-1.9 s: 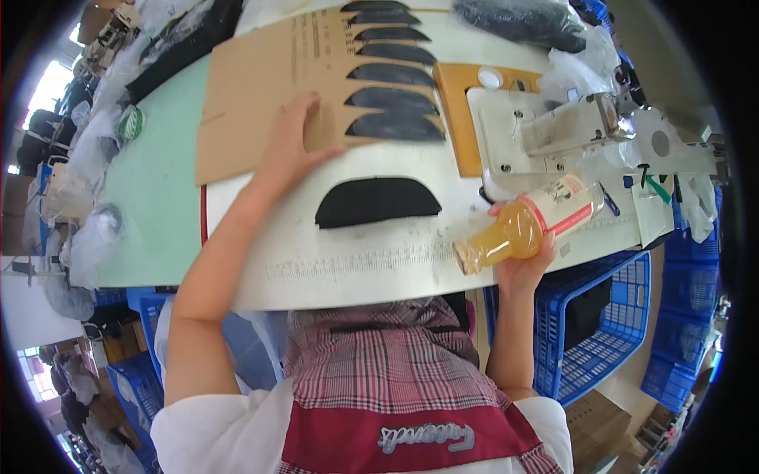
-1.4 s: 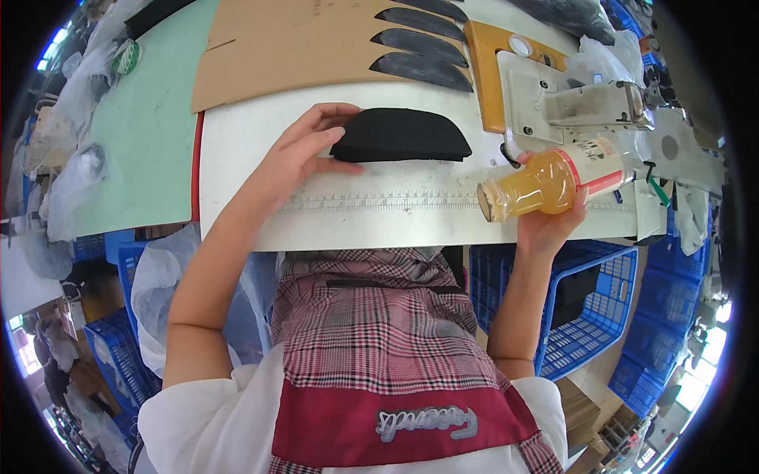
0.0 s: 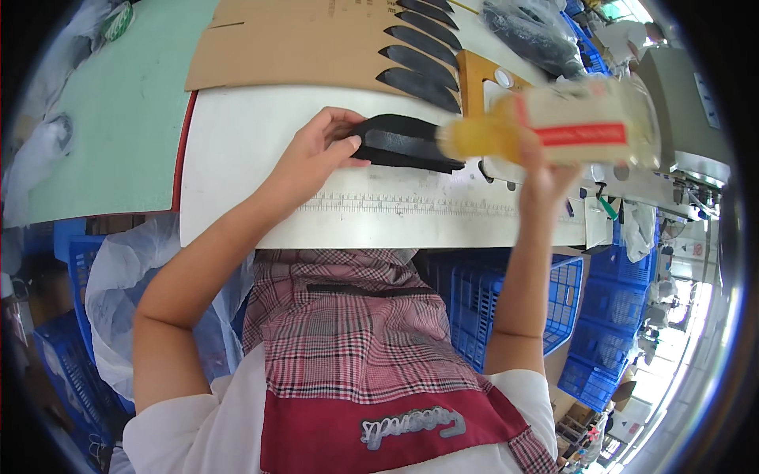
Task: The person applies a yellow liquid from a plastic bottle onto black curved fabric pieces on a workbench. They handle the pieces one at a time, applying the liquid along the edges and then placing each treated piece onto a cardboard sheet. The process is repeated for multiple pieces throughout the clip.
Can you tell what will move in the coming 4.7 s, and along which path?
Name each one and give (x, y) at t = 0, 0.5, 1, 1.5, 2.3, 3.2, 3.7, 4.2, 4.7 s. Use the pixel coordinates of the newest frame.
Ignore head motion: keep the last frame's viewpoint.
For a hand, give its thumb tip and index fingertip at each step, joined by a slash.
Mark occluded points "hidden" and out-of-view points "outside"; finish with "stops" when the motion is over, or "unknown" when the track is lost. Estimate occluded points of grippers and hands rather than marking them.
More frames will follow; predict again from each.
plastic bottle of yellow glue: (551, 128) (536, 132) (531, 195) (519, 196) (504, 189) (518, 197) stops
left hand: (360, 139)/(367, 124) (361, 141)/(370, 125) (346, 149)/(351, 117) (352, 157)/(353, 127) (340, 153)/(341, 129) (352, 150)/(359, 129) (358, 142)/(349, 134) (359, 146)/(347, 143) (378, 147)/(365, 144)
right hand: (514, 133)/(533, 114) (478, 159)/(509, 122) (549, 200)/(524, 171) (541, 209)/(512, 174) (508, 195)/(488, 172) (537, 208)/(506, 175) stops

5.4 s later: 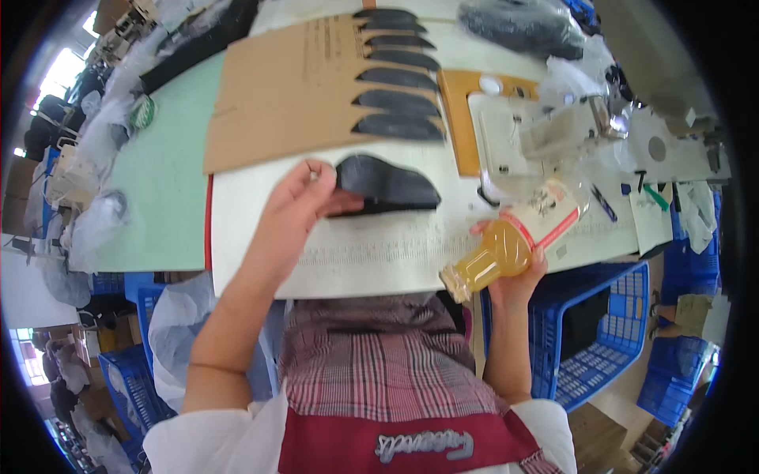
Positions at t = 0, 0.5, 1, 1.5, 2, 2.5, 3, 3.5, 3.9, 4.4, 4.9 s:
plastic bottle of yellow glue: (519, 237) (479, 253) (445, 258) (431, 251) (445, 242) (508, 179) (505, 178) (509, 188) (494, 151) (368, 127) (557, 159)
black curved fabric piece: (387, 181) (382, 179) (381, 178) (385, 163) (245, 62) (333, 10) (327, 25) hidden hidden hidden hidden
left hand: (328, 167)/(342, 173) (321, 169)/(351, 178) (322, 169)/(338, 176) (336, 144)/(350, 149) (217, 61)/(244, 60) (302, 2)/(317, 4) (293, 24)/(299, 27) (295, 51)/(294, 55) (323, 196)/(328, 191) (338, 198)/(340, 193) (335, 197)/(337, 193)
right hand: (545, 247)/(504, 206) (507, 277)/(454, 220) (464, 288)/(419, 227) (435, 280)/(415, 197) (466, 272)/(415, 216) (532, 194)/(503, 155) (527, 191)/(502, 161) (538, 194)/(507, 162) (501, 156)/(485, 116) (322, 204)/(338, 160) (505, 169)/(537, 143)

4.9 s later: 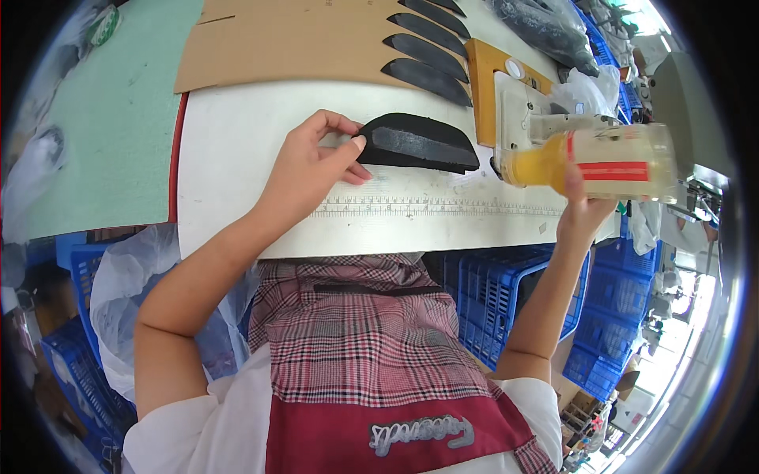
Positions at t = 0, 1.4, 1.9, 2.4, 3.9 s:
plastic bottle of yellow glue: (589, 164) (530, 194) (530, 196) (530, 200) (526, 184)
black curved fabric piece: (416, 141) (416, 141) (416, 141) (416, 141) outside
left hand: (362, 140)/(356, 135) (367, 160)/(363, 122) (362, 156)/(366, 124) (365, 139)/(353, 137) outside
right hand: (551, 158)/(571, 143) (555, 209)/(524, 170) (553, 212)/(530, 170) (554, 214)/(526, 171) (547, 197)/(515, 164)

